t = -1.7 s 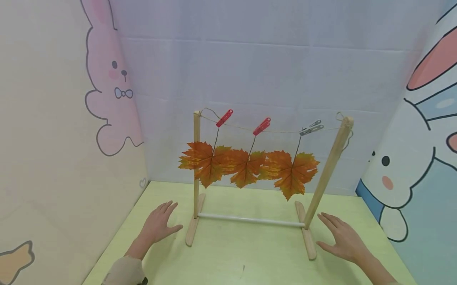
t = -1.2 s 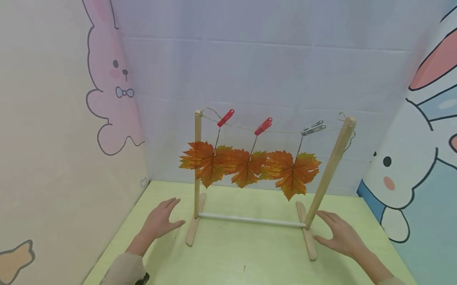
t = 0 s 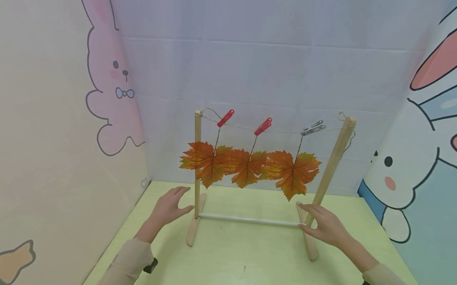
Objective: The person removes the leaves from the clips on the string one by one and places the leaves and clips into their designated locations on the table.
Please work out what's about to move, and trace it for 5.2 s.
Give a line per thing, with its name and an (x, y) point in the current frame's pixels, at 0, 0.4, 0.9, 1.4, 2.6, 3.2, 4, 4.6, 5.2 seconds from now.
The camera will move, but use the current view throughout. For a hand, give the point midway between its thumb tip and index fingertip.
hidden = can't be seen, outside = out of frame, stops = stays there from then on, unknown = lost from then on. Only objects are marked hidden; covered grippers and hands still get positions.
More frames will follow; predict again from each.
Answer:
left hand: (190, 198) (191, 194) (192, 186) (192, 177) (207, 149) (213, 139) (217, 137) stops
right hand: (298, 216) (292, 213) (290, 206) (285, 199) (280, 193) (276, 185) (262, 169) (247, 153) (239, 130)

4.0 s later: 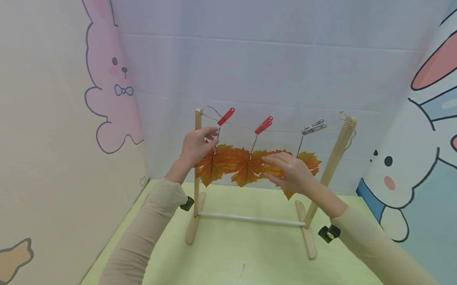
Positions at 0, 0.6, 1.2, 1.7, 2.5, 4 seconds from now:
right hand: (262, 168) (248, 152) (239, 129) (236, 119) (232, 115) (227, 117)

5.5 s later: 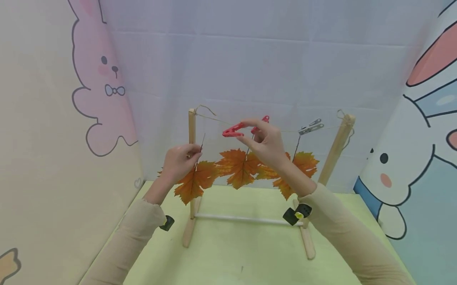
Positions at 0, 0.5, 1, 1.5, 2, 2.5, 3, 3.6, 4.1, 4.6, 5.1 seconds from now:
orange maple leaf: (195, 179) (190, 189) (186, 200) (183, 209) (180, 214) (175, 224) (172, 232) (172, 240) (169, 252) (169, 260) (168, 262)
red clothespin: (233, 131) (256, 147) (268, 160) (274, 170) (279, 177) (282, 184) (284, 189) (290, 197) (292, 205) (298, 210) (297, 218)
left hand: (200, 153) (195, 162) (193, 172) (191, 176) (189, 181) (187, 190) (187, 198) (188, 207) (187, 220) (185, 228) (184, 233)
right hand: (238, 132) (260, 148) (272, 162) (277, 171) (283, 178) (285, 185) (288, 191) (293, 197) (296, 207) (303, 211) (301, 218)

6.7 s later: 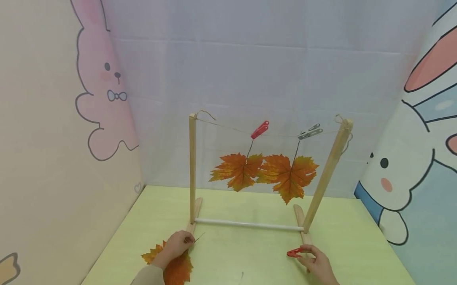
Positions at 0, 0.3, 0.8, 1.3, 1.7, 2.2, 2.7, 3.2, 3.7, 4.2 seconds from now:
left hand: (192, 243) (192, 244) (193, 243) (192, 243) (193, 243) (194, 238) (194, 229) (194, 220) (194, 207) (191, 188)
right hand: (297, 251) (296, 256) (296, 263) (295, 264) (296, 264) (294, 258) (295, 239) (296, 226) (296, 218) (300, 207)

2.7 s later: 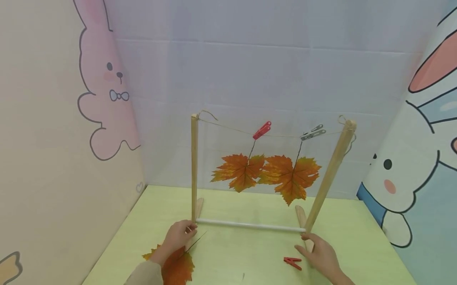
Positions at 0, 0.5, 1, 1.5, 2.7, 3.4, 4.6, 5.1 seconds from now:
left hand: (195, 229) (195, 220) (195, 208) (193, 188) (204, 167) (219, 153) (249, 149) (252, 149)
right hand: (296, 241) (298, 228) (298, 219) (302, 208) (304, 180) (302, 168) (294, 155) (293, 153)

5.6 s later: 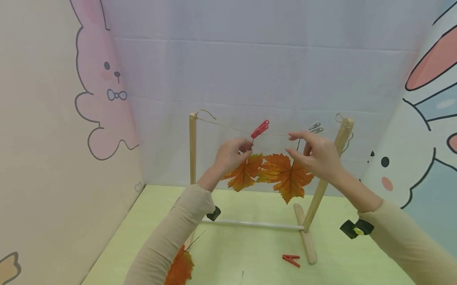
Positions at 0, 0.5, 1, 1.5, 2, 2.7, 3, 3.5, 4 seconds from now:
orange maple leaf: (242, 172) (243, 173) (242, 175) (242, 176) (242, 175) (241, 175) (240, 176) (238, 179) (233, 182)
left hand: (251, 150) (252, 151) (252, 150) (252, 151) (252, 151) (251, 152) (251, 152) (248, 155) (242, 159)
right hand: (287, 144) (278, 132) (269, 128) (263, 126) (263, 125) (262, 129) (264, 124) (269, 120) (271, 123)

